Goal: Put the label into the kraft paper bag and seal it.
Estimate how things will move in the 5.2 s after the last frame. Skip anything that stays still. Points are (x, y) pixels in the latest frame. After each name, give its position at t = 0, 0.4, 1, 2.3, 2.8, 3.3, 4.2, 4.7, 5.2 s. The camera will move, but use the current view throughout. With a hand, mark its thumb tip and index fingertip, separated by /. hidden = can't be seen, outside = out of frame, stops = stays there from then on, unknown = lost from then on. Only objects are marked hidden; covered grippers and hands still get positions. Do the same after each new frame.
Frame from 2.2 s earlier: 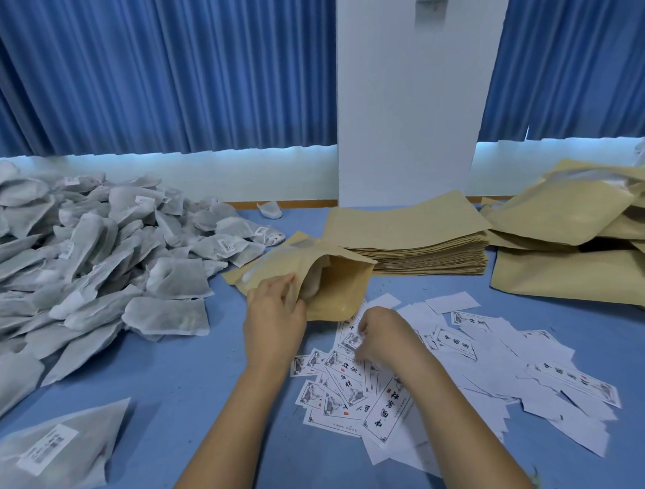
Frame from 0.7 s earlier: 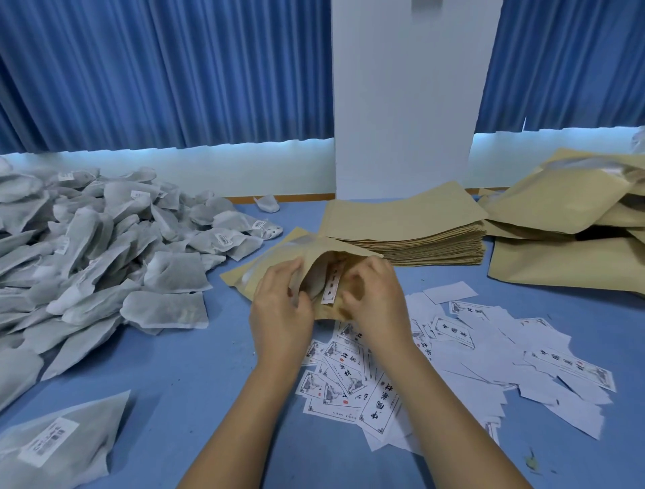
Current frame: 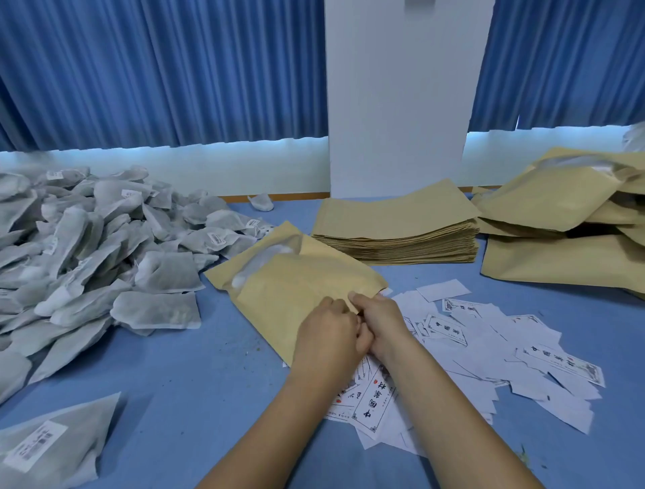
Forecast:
kraft paper bag: (295, 285) (310, 253) (301, 273) (316, 267) (338, 258) (340, 258) (345, 260) (343, 259) (339, 260)
left hand: (361, 323)/(349, 342) (315, 278)/(321, 270) (313, 299)/(309, 292) (313, 296)/(308, 289) (316, 298)/(313, 297) (325, 300)/(322, 309) (320, 296)/(325, 313) (316, 293)/(320, 310) (309, 289)/(314, 304)
right hand: (348, 293)/(349, 293) (335, 281)/(334, 272) (361, 281)/(358, 287) (344, 286)/(347, 280) (344, 285)/(350, 282) (331, 295)/(337, 294) (327, 303)/(331, 297) (347, 292)/(354, 285) (356, 285)/(362, 282)

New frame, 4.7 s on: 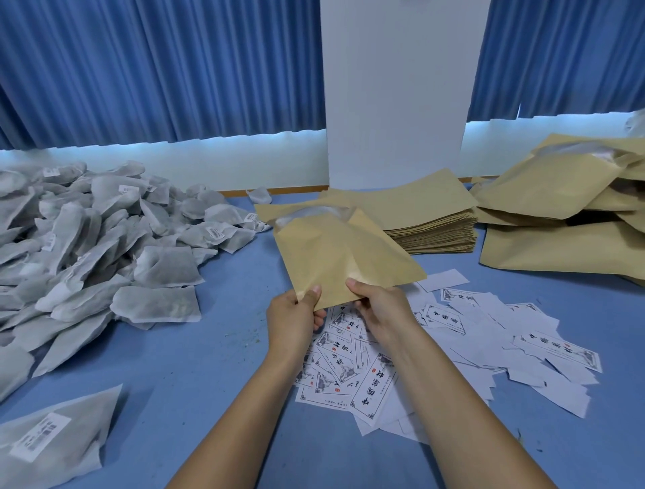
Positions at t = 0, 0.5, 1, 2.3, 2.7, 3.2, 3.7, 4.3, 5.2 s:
kraft paper bag: (341, 250) (337, 251) (338, 252) (332, 251) (330, 253) (333, 254) (323, 252) (464, 232) outside
left hand: (314, 285)/(317, 301) (307, 281)/(312, 295) (304, 280)/(306, 291) (295, 280)/(302, 291) (296, 279)/(301, 293) (308, 280)/(315, 293) (300, 278)/(303, 272) (451, 255)/(434, 213) (482, 222)/(469, 191)
right hand: (345, 284)/(352, 276) (354, 276)/(359, 273) (356, 276)/(363, 274) (364, 273)/(369, 271) (371, 273)/(375, 274) (357, 279)/(363, 273) (381, 271)/(381, 271) (582, 281)/(578, 265) (551, 253)/(542, 243)

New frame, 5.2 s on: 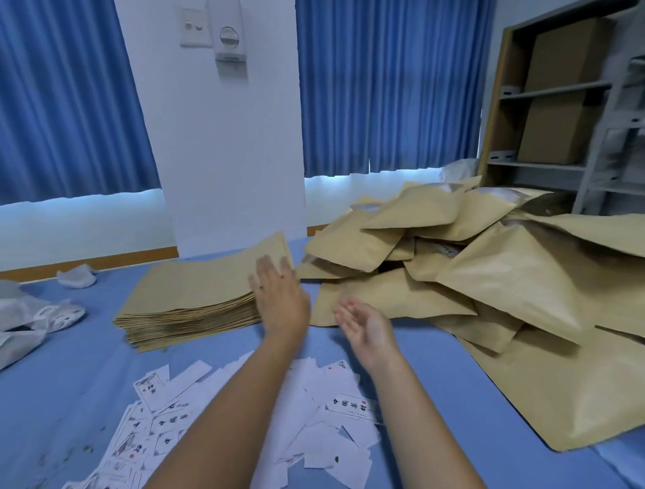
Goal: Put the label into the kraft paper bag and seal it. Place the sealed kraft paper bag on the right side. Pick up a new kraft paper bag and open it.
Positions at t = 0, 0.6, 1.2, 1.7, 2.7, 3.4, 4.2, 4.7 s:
kraft paper bag: (207, 280) (204, 286) (99, 342) (80, 346) (100, 346) (98, 358) (4, 377) (17, 377)
left hand: (294, 288)/(279, 259) (225, 329)/(234, 326) (165, 391)/(167, 373) (145, 386)/(148, 367) (107, 368)/(116, 381) (63, 392)/(109, 359) outside outside
right hand: (349, 310)/(342, 301) (300, 305)/(285, 314) (162, 379)/(144, 373) (146, 387)/(125, 373) (160, 382)/(142, 383) (200, 392)/(176, 374) (94, 407)/(79, 388) (102, 394)/(95, 392)

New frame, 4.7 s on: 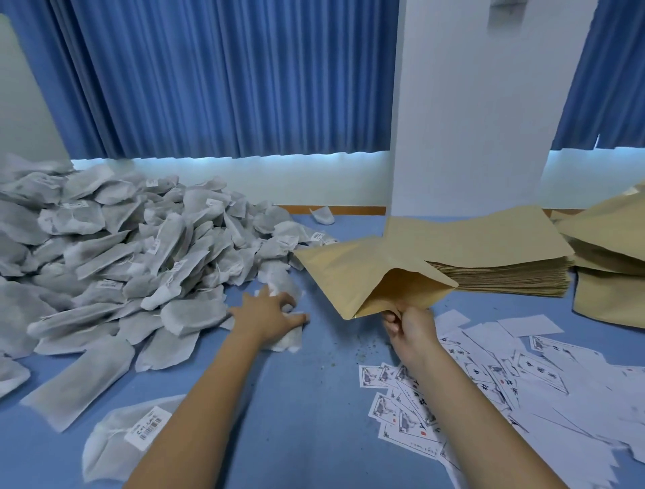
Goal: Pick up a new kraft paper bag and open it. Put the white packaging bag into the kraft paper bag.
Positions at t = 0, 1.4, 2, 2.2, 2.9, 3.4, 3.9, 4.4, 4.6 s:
kraft paper bag: (373, 275) (398, 249) (361, 258) (370, 260) (349, 285) (347, 286) (349, 285) (348, 278) (346, 278)
bunch of white packaging bags: (280, 308) (350, 254) (429, 286) (391, 287) hidden hidden hidden hidden hidden
bunch of white packaging bags: (129, 436) (129, 436) (129, 436) (129, 436) (129, 436) (129, 436) (207, 390) (375, 309) (372, 300)
left hand: (309, 317)/(295, 307) (301, 220)/(311, 230) (434, 305)/(407, 275) (371, 284)/(370, 274) (278, 317)/(276, 320) (230, 323)/(215, 311) (242, 399)/(226, 372) (387, 326)/(375, 296) (352, 308)/(340, 290)
right hand: (395, 308)/(401, 304) (362, 295)/(367, 279) (398, 285)/(376, 281) (364, 309)/(367, 288) (352, 328)/(348, 306) (353, 326)/(351, 307) (355, 327)/(355, 304) (361, 309)/(347, 307) (352, 328)/(344, 315)

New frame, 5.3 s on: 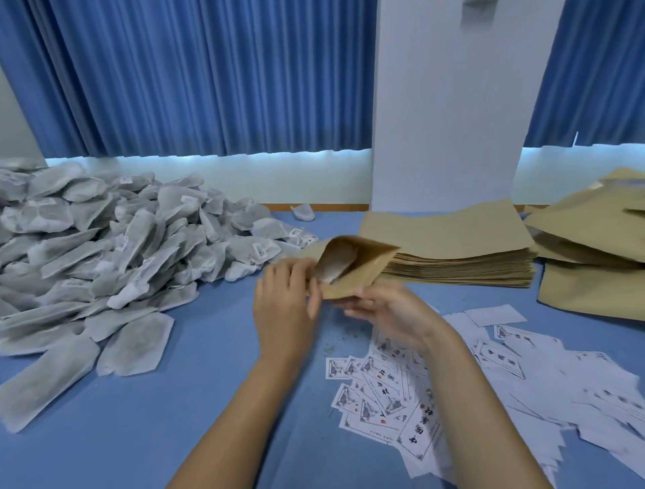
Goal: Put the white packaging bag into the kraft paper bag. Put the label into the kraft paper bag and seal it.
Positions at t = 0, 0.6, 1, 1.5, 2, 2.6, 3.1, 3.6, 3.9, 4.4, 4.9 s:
kraft paper bag: (341, 266) (332, 281) (332, 277) (330, 288) (319, 298) (336, 276) (334, 276) (332, 282) (335, 281) (350, 281) (350, 279)
bunch of white packaging bags: (335, 263) (337, 281) (339, 287) (341, 294) hidden hidden hidden hidden hidden hidden hidden
printed paper label: hidden (410, 295) (350, 294) hidden hidden hidden hidden hidden hidden hidden hidden
left hand: (309, 280)/(308, 266) (312, 284)/(317, 277) (319, 286)/(324, 278) (315, 294)/(323, 256) (371, 333)/(362, 334) (324, 300)/(333, 286) (321, 298)/(329, 289) (323, 310)/(332, 301) (322, 304)/(329, 300) (350, 322)/(350, 319) (352, 322)/(358, 330)
right hand: (350, 294)/(340, 289) (418, 283)/(415, 300) (374, 296)/(373, 299) (382, 300)/(397, 295) (373, 302)/(367, 304) (382, 290)/(387, 286) (393, 294)/(393, 299) (371, 301)/(374, 304) (359, 304)/(366, 303) (399, 282)/(397, 283) (347, 314)/(354, 308)

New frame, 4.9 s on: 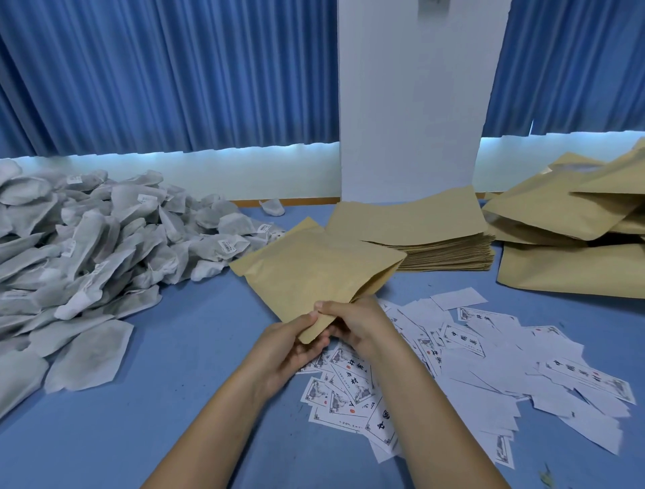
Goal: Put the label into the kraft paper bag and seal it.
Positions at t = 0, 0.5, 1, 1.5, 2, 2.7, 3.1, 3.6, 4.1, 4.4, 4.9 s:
kraft paper bag: (315, 272) (313, 270) (314, 272) (313, 273) (313, 275) (310, 282) (309, 284) (302, 258) (489, 255) outside outside
left hand: (319, 315)/(326, 323) (310, 314)/(319, 329) (311, 315)/(317, 330) (313, 318)/(319, 334) (317, 322)/(319, 338) (305, 335)/(303, 349) (298, 336)/(295, 350) (271, 293)/(276, 279) (462, 278)/(455, 268) (634, 237)/(626, 214) outside
right hand: (314, 307)/(321, 301) (314, 316)/(320, 310) (332, 300)/(339, 292) (341, 301)/(348, 296) (355, 291)/(359, 298) (367, 293)/(375, 295) (375, 285)/(381, 293) (365, 281)/(366, 275) (605, 317)/(607, 301) outside outside

